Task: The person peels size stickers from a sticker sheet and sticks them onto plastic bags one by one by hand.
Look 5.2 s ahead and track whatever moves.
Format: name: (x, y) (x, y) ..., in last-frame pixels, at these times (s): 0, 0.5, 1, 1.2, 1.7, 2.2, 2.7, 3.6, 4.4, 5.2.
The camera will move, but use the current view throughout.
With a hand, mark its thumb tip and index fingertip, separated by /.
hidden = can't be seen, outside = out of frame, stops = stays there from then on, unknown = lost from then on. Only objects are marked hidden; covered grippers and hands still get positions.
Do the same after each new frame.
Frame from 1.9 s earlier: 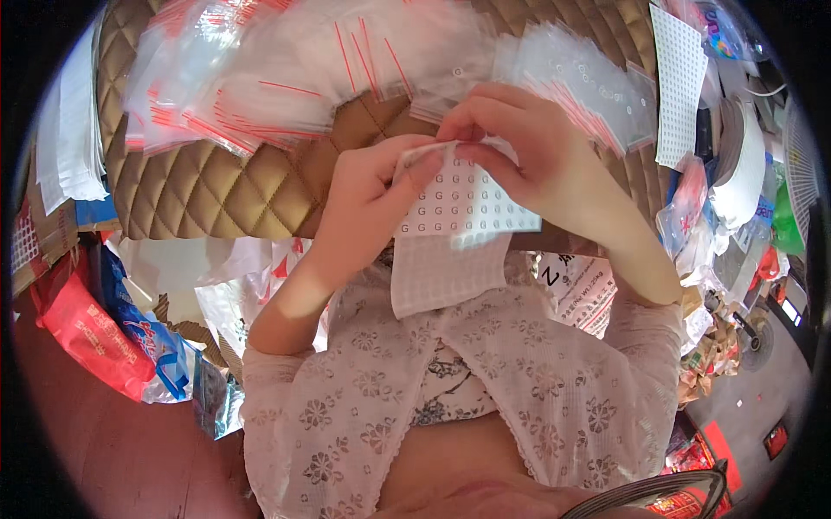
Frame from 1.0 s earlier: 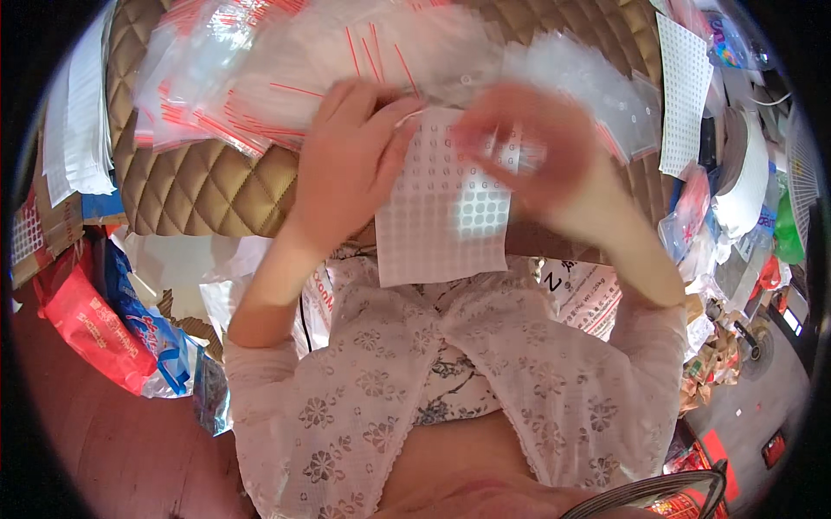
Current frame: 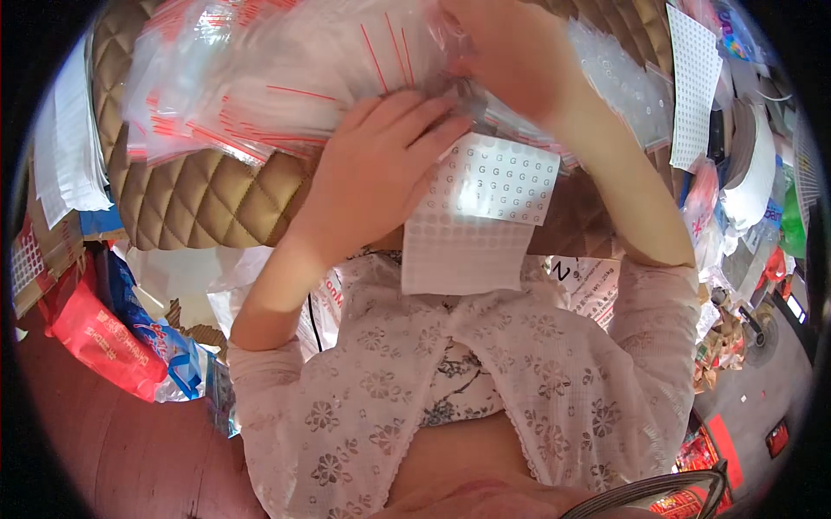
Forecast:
white sheet of G size stickers: (473, 214) (459, 203) (455, 211) (471, 230) (492, 268) (459, 244) (447, 223) (474, 240) (510, 267) (476, 248)
left hand: (428, 155)/(459, 115) (414, 147)/(444, 107) (420, 174)/(435, 140) (433, 155)/(448, 145) (418, 165)/(452, 179) (402, 144)/(425, 155) (435, 145)/(436, 124) (417, 165)/(417, 172) (505, 206)/(493, 199) (460, 154)/(461, 145)
right hand: (453, 37)/(458, 22) (472, 43)/(481, 15) (485, 96)/(475, 62) (483, 166)/(478, 132) (472, 197)/(456, 180) (468, 174)/(454, 165) (448, 78)/(458, 39) (536, 195)/(546, 162) (564, 228)/(564, 212) (535, 186)/(528, 158)

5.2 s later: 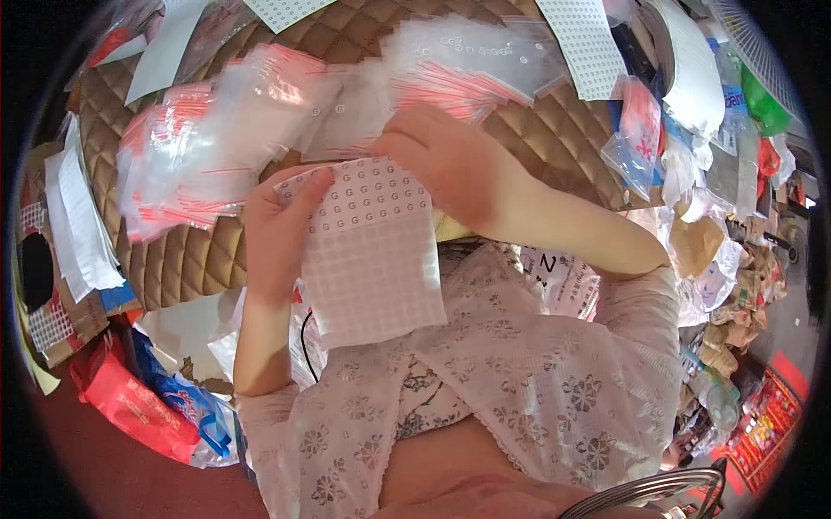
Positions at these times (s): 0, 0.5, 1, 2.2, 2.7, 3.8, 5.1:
white sheet of G size stickers: (373, 247) (321, 226) (347, 223) (351, 219) (376, 256) (410, 250) (437, 239)
stack of clear zip bags with red seals: (269, 101) (269, 101) (269, 101) (269, 101) (295, 139) (319, 137) (319, 137)
left hand: (330, 174)/(339, 168) (282, 170)/(293, 164) (316, 174)/(317, 139) (313, 171)/(309, 143) (361, 207)/(365, 177) (362, 194)/(384, 185) (396, 200)/(396, 166)
right hand: (409, 175)/(385, 154) (382, 190)/(356, 175) (327, 72)/(313, 55) (297, 74)/(299, 61) (332, 104)/(292, 99) (409, 185)/(381, 172) (380, 89)/(373, 74)

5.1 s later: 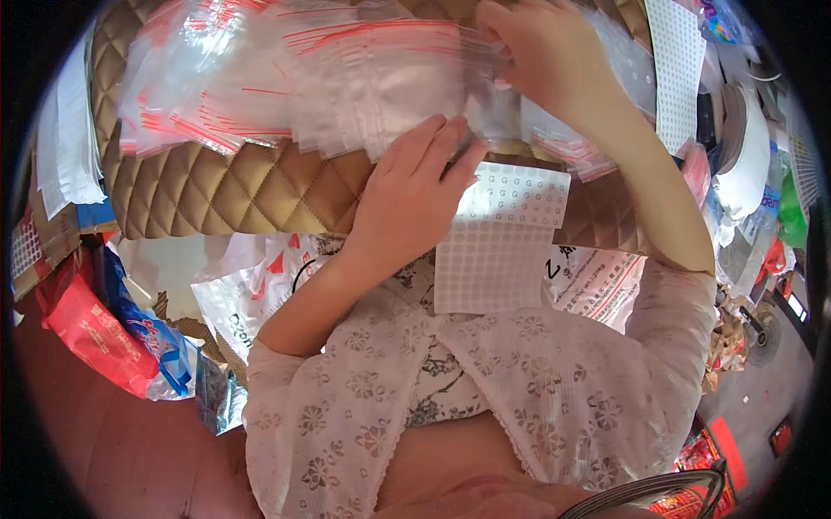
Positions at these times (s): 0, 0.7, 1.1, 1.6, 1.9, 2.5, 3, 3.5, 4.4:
white sheet of G size stickers: (496, 235) (490, 235) (499, 271) (494, 238) (497, 236) (474, 233) (481, 258) (484, 256) (488, 256)
left hand: (463, 178)/(476, 143) (467, 194)/(473, 171) (454, 184)/(480, 210) (462, 186)/(469, 161) (465, 181)/(474, 152) (406, 165)/(401, 174) (471, 210)/(465, 187) (457, 191)/(452, 182) (477, 185)/(476, 168)
right hand: (487, 55)/(486, 36) (508, 84)/(519, 60) (489, 202)/(479, 186) (481, 92)/(483, 75) (465, 83)/(477, 62) (527, 187)/(535, 172) (530, 205)/(538, 192) (540, 203)/(548, 195) (553, 192)/(543, 174)

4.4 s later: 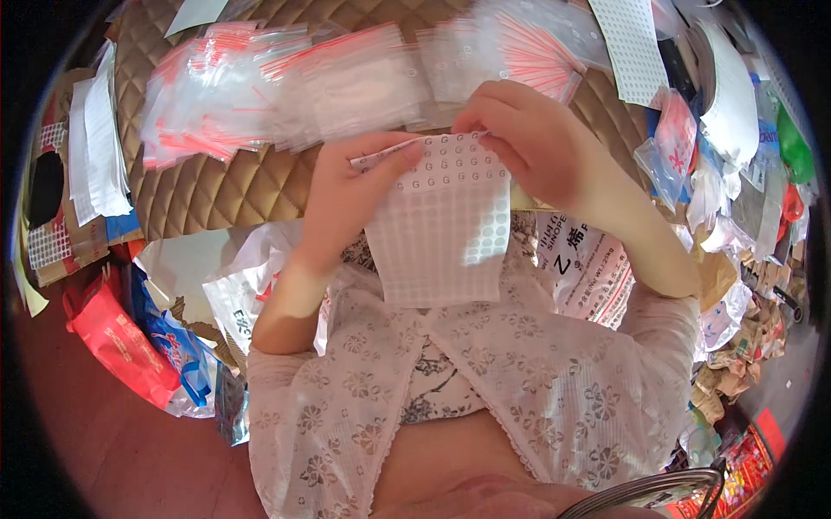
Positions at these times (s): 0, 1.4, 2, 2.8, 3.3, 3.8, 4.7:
white sheet of G size stickers: (440, 218) (442, 191) (440, 198) (426, 212) (457, 203) stops
left hand: (417, 152)/(420, 142) (430, 152)/(424, 121) (428, 155)/(427, 127) (401, 152)/(422, 159) (420, 146)/(428, 116) stops
right hand: (490, 144)/(471, 127) (427, 65)/(414, 36) (436, 89)/(429, 55) (450, 151)/(423, 136) (431, 61)/(420, 32) (409, 71)/(393, 37) (410, 61)/(406, 28)

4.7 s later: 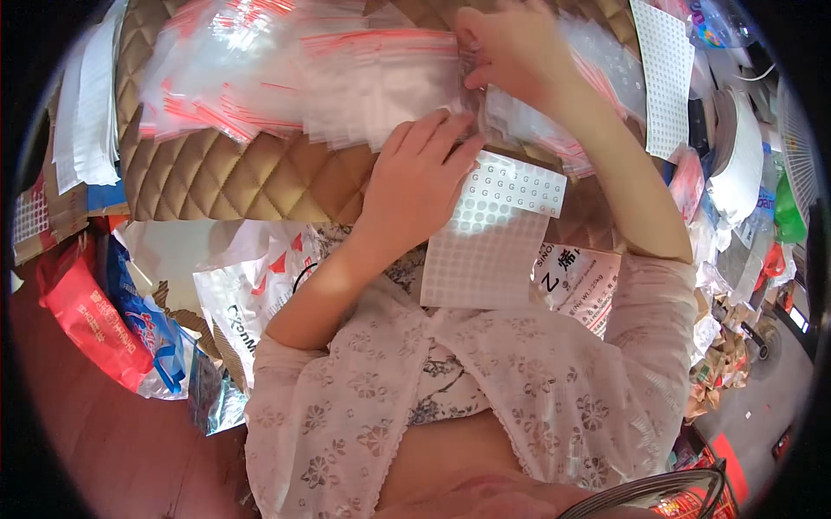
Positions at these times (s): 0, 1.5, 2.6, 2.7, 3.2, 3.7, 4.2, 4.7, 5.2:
white sheet of G size stickers: (488, 228) (471, 209) (465, 226) (467, 224) (487, 242) (476, 252) (474, 245) (452, 232) (447, 228)
left hand: (462, 168)/(475, 140) (451, 159)/(448, 143) (412, 156)/(412, 147) (416, 154)/(414, 151) (446, 157)/(436, 167) (437, 187)/(436, 172) (477, 171)/(482, 156) (464, 167)/(466, 154) (427, 154)/(448, 152)
right hand: (466, 73)/(473, 39) (446, 89)/(443, 62) (518, 181)/(508, 134) (512, 192)/(513, 135) (530, 190)/(536, 182) (534, 196)/(534, 187) (539, 177)/(528, 160) (527, 172)/(521, 155) (523, 192)/(508, 169)

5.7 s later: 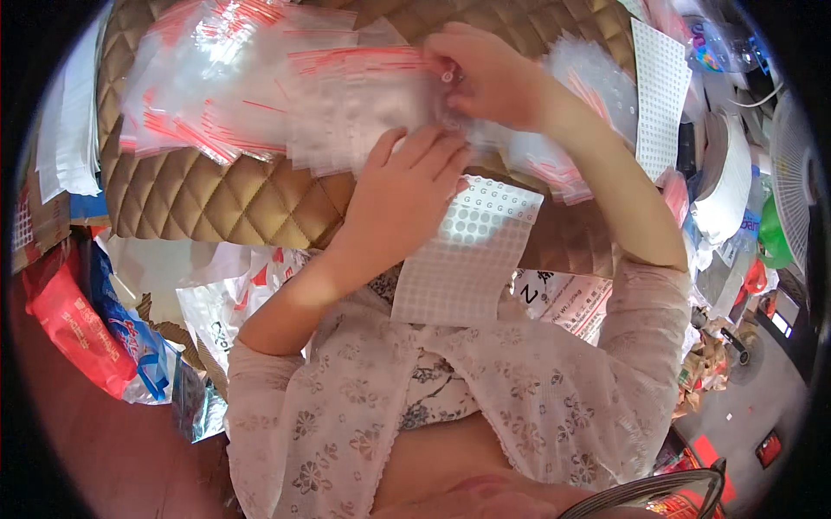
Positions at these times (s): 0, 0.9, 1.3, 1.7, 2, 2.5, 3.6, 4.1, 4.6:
white sheet of G size stickers: (465, 249) (461, 250) (445, 254) (423, 263) (458, 240) (463, 232) (459, 260) (456, 269) (434, 227)
left hand: (449, 183)/(463, 146) (453, 187)/(458, 156) (441, 192)/(440, 193) (406, 179)/(430, 197) (431, 187)/(430, 156) (438, 186)/(442, 157) (441, 211)/(438, 197) (436, 198)/(452, 224) (400, 185)/(410, 166)
right hand: (448, 91)/(442, 69) (439, 114)/(435, 89) (471, 180)/(456, 172) (465, 220)/(445, 212) (422, 88)/(415, 68) (457, 95)/(450, 70) (497, 99)/(477, 85) (457, 208)/(457, 193) (419, 96)/(423, 77)

